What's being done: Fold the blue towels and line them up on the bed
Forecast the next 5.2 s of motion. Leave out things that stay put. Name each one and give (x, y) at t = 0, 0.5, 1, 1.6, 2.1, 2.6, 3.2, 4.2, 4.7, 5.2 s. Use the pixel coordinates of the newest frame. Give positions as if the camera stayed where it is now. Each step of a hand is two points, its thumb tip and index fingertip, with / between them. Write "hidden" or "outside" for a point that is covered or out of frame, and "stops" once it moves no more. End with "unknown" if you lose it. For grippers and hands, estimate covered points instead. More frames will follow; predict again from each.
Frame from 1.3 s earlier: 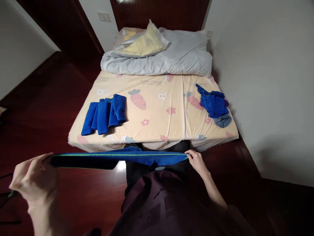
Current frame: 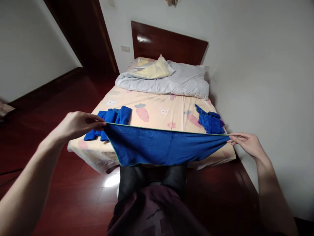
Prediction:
blue towel with green trim: (162, 146) (168, 125) (168, 116) (164, 131) (163, 133) stops
left hand: (105, 123)/(104, 123) (128, 98)/(128, 99) (127, 115)/(131, 114) (131, 143)/(134, 144) (130, 147)/(134, 147) (159, 141)/(160, 133) (157, 140)/(159, 134) (166, 139)/(165, 133) (166, 138)/(168, 133) (146, 136)/(146, 130)
right hand: (229, 137)/(228, 136) (214, 109)/(215, 110) (207, 124)/(206, 122) (196, 149)/(193, 148) (195, 151)/(193, 150) (158, 138)/(155, 132) (164, 137)/(163, 132) (186, 139)/(186, 134) stops

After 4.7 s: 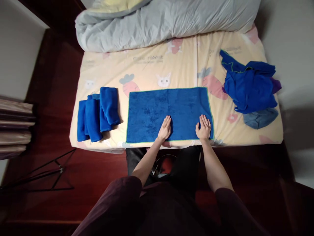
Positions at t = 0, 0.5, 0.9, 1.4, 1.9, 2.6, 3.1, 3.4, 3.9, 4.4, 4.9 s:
left hand: (169, 125)/(172, 118) (143, 126)/(142, 118) (151, 124)/(150, 116) (169, 111)/(170, 104) (143, 100)/(140, 93) (140, 123)/(137, 116) stops
right hand: (199, 124)/(199, 116) (199, 124)/(199, 116) (199, 124)/(199, 116) (199, 124)/(199, 116) (198, 124)/(199, 116) (199, 124)/(199, 116) (166, 116)/(165, 108) (196, 105)/(199, 98) (163, 105)/(163, 98) (194, 107)/(198, 98) (205, 130)/(210, 122)

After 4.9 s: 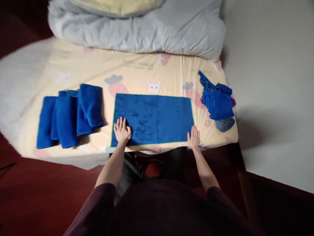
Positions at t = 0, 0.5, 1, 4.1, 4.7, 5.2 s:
blue towel with green trim: (155, 120) (155, 120) (155, 120) (166, 134) (162, 136) (145, 166)
left hand: (129, 127)/(125, 119) (123, 157)/(116, 148) (124, 164)/(121, 156) (147, 86)/(145, 85) (67, 109)/(72, 96) (6, 182)/(28, 153)
right hand: (189, 133)/(193, 126) (183, 152)/(184, 146) (158, 158)/(158, 154) (201, 150)/(197, 144) (230, 139)/(231, 124) (226, 171)/(224, 150)

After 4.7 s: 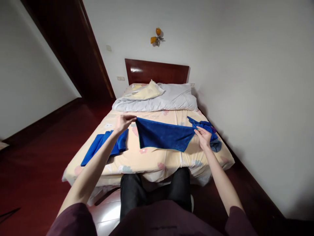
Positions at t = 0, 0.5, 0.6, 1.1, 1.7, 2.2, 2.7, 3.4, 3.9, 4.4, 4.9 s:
blue towel with green trim: (165, 135) (157, 146) (156, 150) (153, 147) (153, 137) (154, 146) (154, 147) (153, 154) stops
left hand: (138, 119)/(137, 118) (119, 136)/(119, 135) (117, 141)/(117, 139) (126, 129)/(125, 129) (130, 145)/(130, 142) (133, 159)/(131, 157) (132, 160)/(129, 159) (130, 169)/(127, 168) (136, 149)/(134, 150) (137, 141)/(136, 142) (138, 140)/(138, 140)
right hand: (194, 130)/(196, 127) (192, 139)/(193, 136) (192, 142)/(194, 138) (180, 130)/(182, 128) (174, 142)/(176, 141) (173, 154)/(176, 155) (174, 156)/(178, 158) (175, 165)/(180, 166) (171, 150)/(174, 149) (168, 139)/(170, 141) (170, 139)/(170, 140)

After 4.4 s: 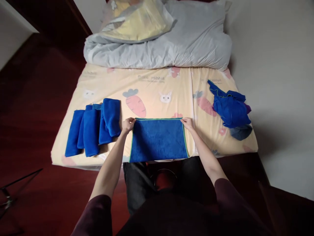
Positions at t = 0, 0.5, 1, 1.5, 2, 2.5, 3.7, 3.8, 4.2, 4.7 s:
blue towel with green trim: (158, 139) (159, 139) (158, 134) (159, 132) stops
left hand: (135, 120)/(135, 121) (136, 118)/(136, 118) (136, 114)/(136, 114) (147, 119)/(144, 112) (150, 135)/(147, 127) (142, 150)/(137, 141) (133, 154)/(133, 150) (133, 153)/(134, 150) (133, 153)/(132, 150) (131, 159)/(134, 153)
right hand: (179, 119)/(181, 121) (181, 118)/(181, 119) (181, 117)/(181, 116) (173, 119)/(175, 112) (171, 131)/(174, 123) (176, 145)/(179, 136) (187, 154)/(187, 147) stops

